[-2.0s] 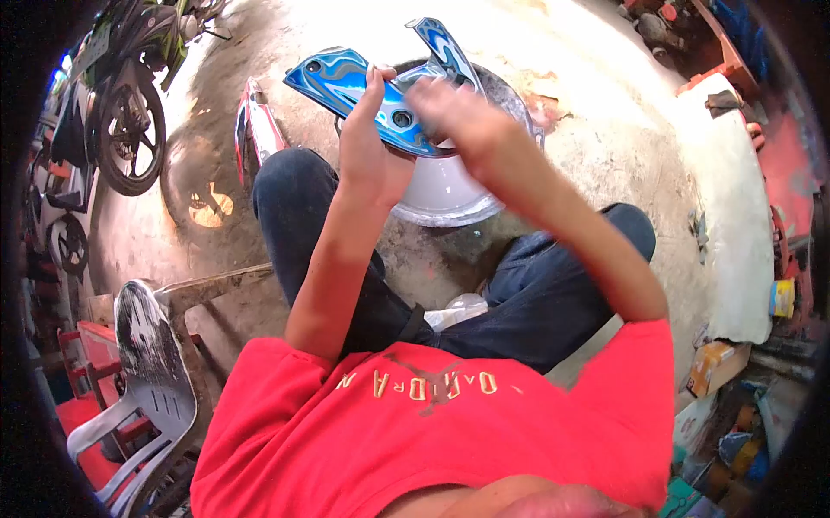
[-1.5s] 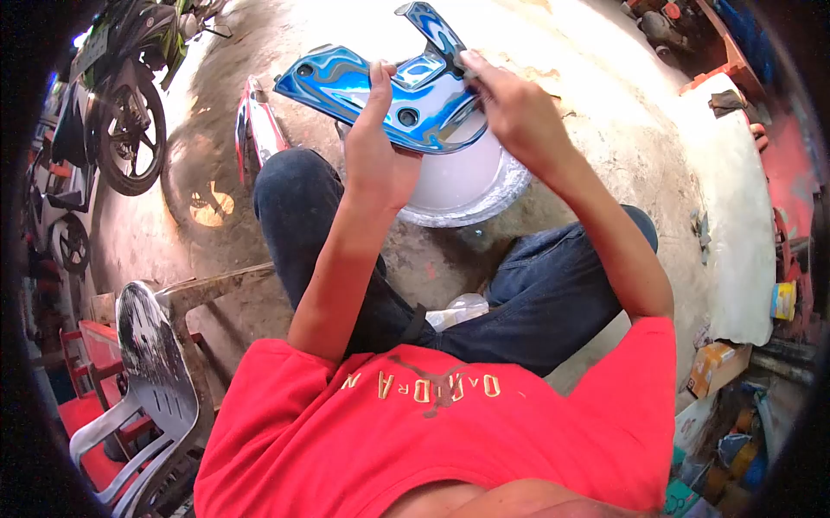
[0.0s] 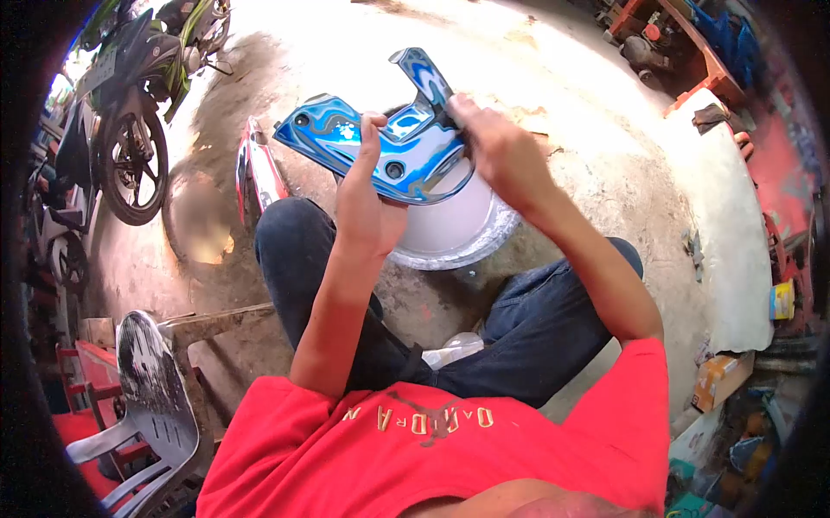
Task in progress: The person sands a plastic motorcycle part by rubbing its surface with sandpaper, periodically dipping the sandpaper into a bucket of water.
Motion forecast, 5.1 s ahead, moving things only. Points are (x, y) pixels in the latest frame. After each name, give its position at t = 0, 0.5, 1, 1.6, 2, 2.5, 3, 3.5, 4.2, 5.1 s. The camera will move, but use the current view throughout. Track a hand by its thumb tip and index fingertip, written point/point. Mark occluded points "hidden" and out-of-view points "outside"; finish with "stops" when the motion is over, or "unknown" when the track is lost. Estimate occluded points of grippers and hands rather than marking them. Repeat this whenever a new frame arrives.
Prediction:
blue and white plastic motorcycle fairing: (407, 150) (389, 144) (394, 146) (397, 142) (403, 150) (406, 148) (413, 153) (413, 152) (401, 147) (403, 151)
small gray piece of sandpaper: (454, 114) (394, 164) (402, 161) (386, 168) (435, 123) (388, 183) (445, 122) (465, 111) (395, 173) (400, 173)
right hand: (470, 140)/(452, 107) (436, 187)/(408, 151) (440, 176)/(409, 151) (427, 198)/(396, 171) (460, 150)/(437, 119) (439, 200)/(406, 176) (466, 151)/(448, 121) (481, 144)/(462, 113) (444, 193)/(404, 171) (448, 200)/(408, 174)

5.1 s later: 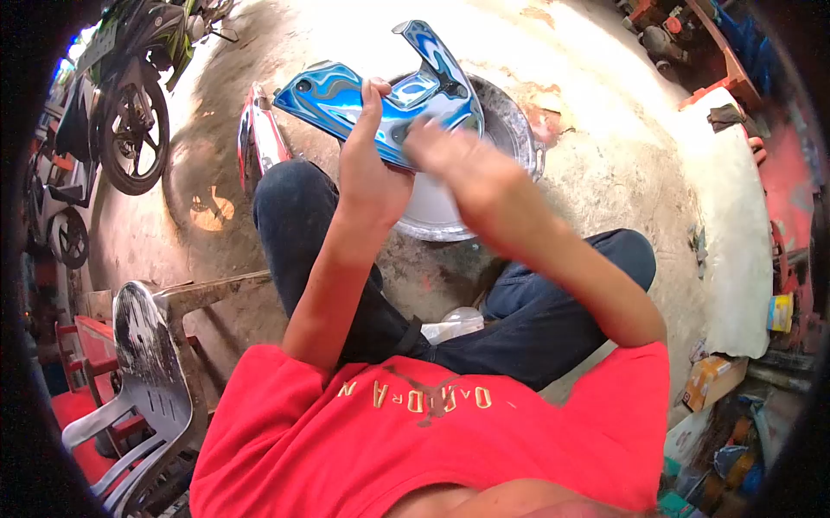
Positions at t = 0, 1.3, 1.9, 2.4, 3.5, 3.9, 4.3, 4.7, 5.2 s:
blue and white plastic motorcycle fairing: (412, 113) (406, 129) (404, 123) (439, 117) (424, 110) (421, 112) (431, 116) (420, 115) (432, 105)
small gray piece of sandpaper: (409, 136) (382, 178) (382, 161) (471, 85) (407, 146) (443, 109) (471, 88) (434, 118) (479, 84)
left hand: (363, 90)/(386, 89) (348, 92)/(362, 96) (343, 90)/(359, 94) (387, 93)/(409, 93) (370, 85)/(392, 86) (372, 80)/(392, 86) (372, 86)/(391, 89) (369, 84)/(394, 85) (353, 87)/(402, 73)
right hand: (459, 168)/(417, 137) (436, 185)/(405, 166) (437, 183)/(397, 161) (495, 113)/(469, 85) (457, 169)/(415, 146) (476, 137)/(450, 107) (501, 121)/(475, 93) (473, 144)/(436, 118) (501, 109)/(475, 78)

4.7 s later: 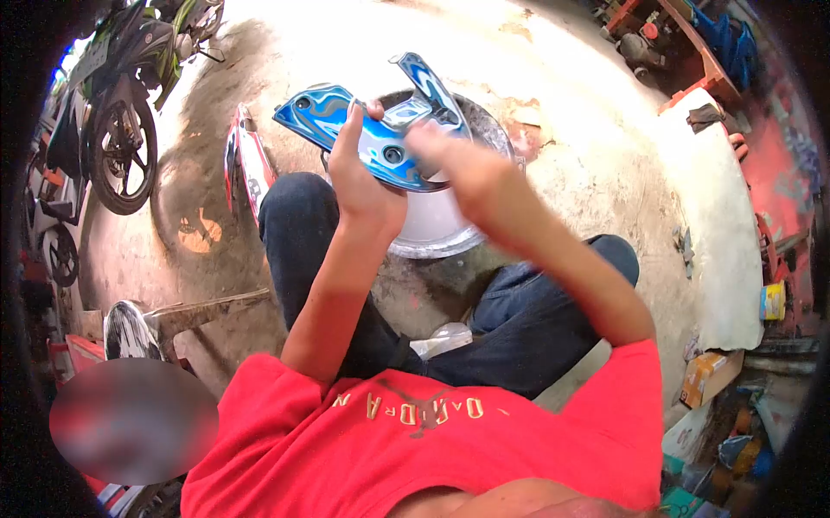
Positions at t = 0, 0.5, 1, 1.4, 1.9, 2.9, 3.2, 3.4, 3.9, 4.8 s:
blue and white plastic motorcycle fairing: (399, 135) (411, 124) (383, 119) (364, 111) (413, 147) (410, 180) (392, 183) (400, 188) (406, 191) (410, 190)
small gray piece of sandpaper: (412, 137) (456, 102) (385, 159) (460, 107) (510, 106) (378, 137) (379, 155) (417, 124) (416, 117) (393, 153)
left hand: (351, 106)/(374, 106) (335, 109)/(382, 94) (327, 98)/(357, 89) (302, 99)/(319, 87) (365, 111)/(386, 104) (369, 157)/(398, 148) (363, 155)/(394, 145) (369, 154)/(398, 147) (370, 153)/(403, 150) (371, 149)/(405, 145)
right hand: (451, 161)/(415, 137) (478, 125)/(453, 97) (436, 169)/(400, 144) (480, 126)/(466, 92) (492, 94)/(475, 98) (424, 166)/(389, 137) (417, 188)/(382, 159) (440, 149)/(418, 124) (434, 149)/(419, 121) (430, 177)/(400, 154)

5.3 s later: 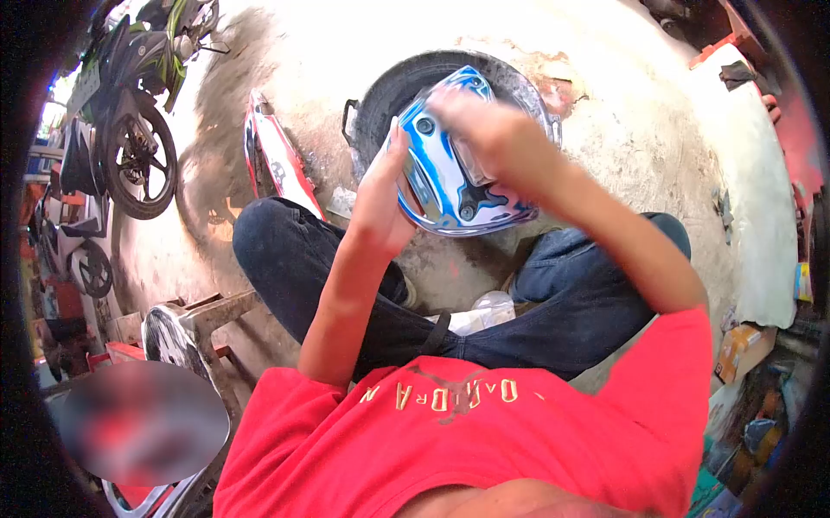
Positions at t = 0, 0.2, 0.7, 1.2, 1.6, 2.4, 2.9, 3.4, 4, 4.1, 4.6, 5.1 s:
small gray piece of sandpaper: (436, 101) (467, 76) (412, 134) (460, 72) (439, 91) (411, 119) (455, 75) (408, 128) (438, 94) (434, 98) (429, 94) (446, 72)
left hand: (394, 123)/(431, 108) (400, 127)/(435, 112) (390, 128)/(423, 115) (399, 131)/(433, 117) (391, 127)/(429, 116) (390, 128)/(429, 115) (393, 124)/(430, 110) (387, 125)/(424, 110) (383, 126)/(425, 114) (382, 126)/(421, 114) stops
right hand: (465, 133)/(436, 101) (489, 102)/(467, 78) (446, 169)/(415, 143) (484, 102)/(460, 75) (471, 125)/(439, 97) (461, 144)/(425, 115) (488, 106)/(456, 77) (456, 153)/(418, 124) (476, 126)/(448, 92) (467, 134)/(443, 97) (469, 128)/(435, 97) (478, 108)/(449, 73)

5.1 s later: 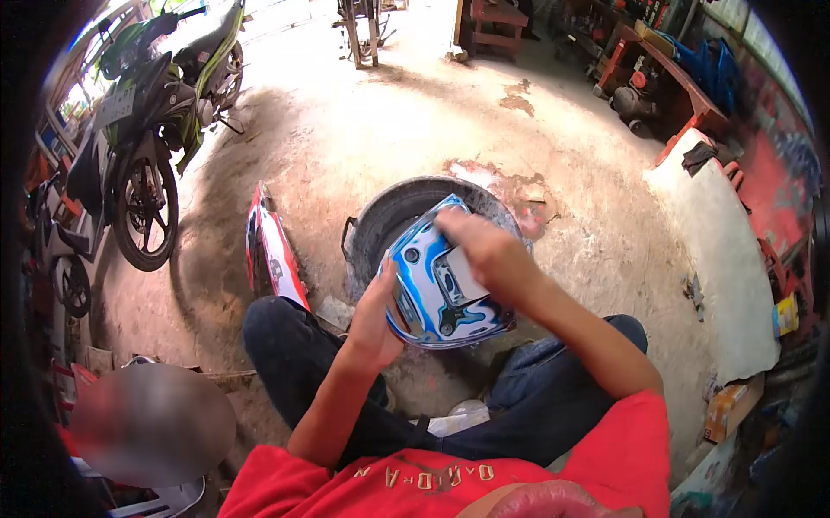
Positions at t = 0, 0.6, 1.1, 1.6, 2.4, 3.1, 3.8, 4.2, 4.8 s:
blue and white plastic motorcycle fairing: (428, 285) (426, 282) (421, 269) (430, 289) (426, 285) (427, 285) (429, 283) (432, 288) (406, 270)
small gray piece of sandpaper: (441, 218) (439, 221) (406, 262) (454, 196) (407, 263) (406, 257) (434, 222) (456, 195) (428, 236)
left hand: (387, 255)/(421, 244) (383, 255)/(419, 244) (384, 254)/(422, 242) (390, 259)/(424, 249) (389, 257)/(421, 245) (390, 257)/(420, 245) (384, 257)/(414, 244) (390, 261)/(421, 247) (366, 254)/(397, 237)
right hand: (463, 248)/(444, 219) (462, 251)/(442, 225) (441, 290)/(412, 269) (475, 234)/(455, 206) (436, 293)/(410, 273) (441, 279)/(418, 257) (459, 251)/(438, 224) (484, 229)/(469, 201) (455, 279)/(431, 239)

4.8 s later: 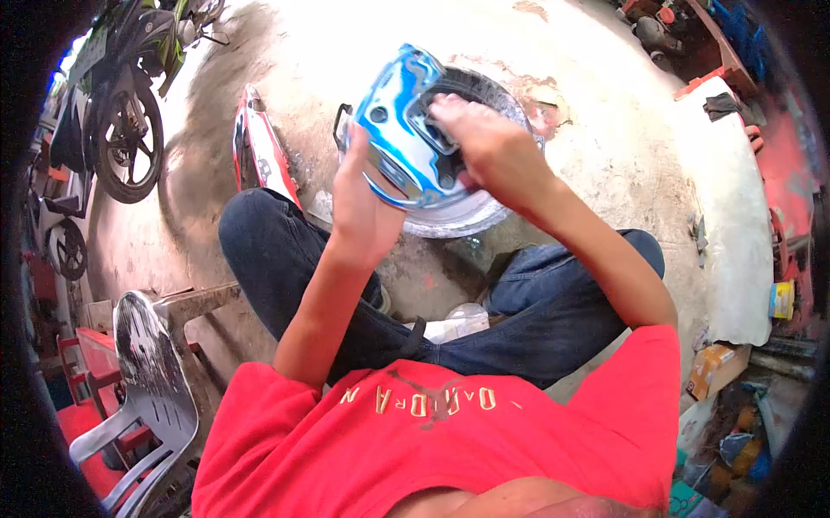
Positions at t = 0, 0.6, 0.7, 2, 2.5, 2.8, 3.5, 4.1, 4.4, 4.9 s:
blue and white plastic motorcycle fairing: (405, 140) (368, 134) (371, 133) (437, 168) (446, 146) (453, 141) (445, 162) (431, 152) stops
small gray piece of sandpaper: (432, 104) (413, 115) (432, 103) (410, 115) (467, 82) (484, 65) (470, 70) (469, 73) (457, 72) (411, 126)
left hand: (356, 121)/(394, 102) (311, 127)/(339, 102) (312, 127)/(340, 102) (420, 140)/(436, 125) (445, 163)/(445, 126) (446, 164)/(447, 129) (437, 146)/(441, 130) (394, 123)/(422, 115) stops
right hand: (462, 156)/(435, 104) (448, 143)/(421, 116) (452, 136)/(428, 106) (455, 147)/(421, 117) (495, 115)/(465, 88) (515, 94)/(488, 66) (489, 108)/(461, 72) (490, 108)/(468, 69) (483, 103)/(464, 68) (456, 145)/(417, 116)

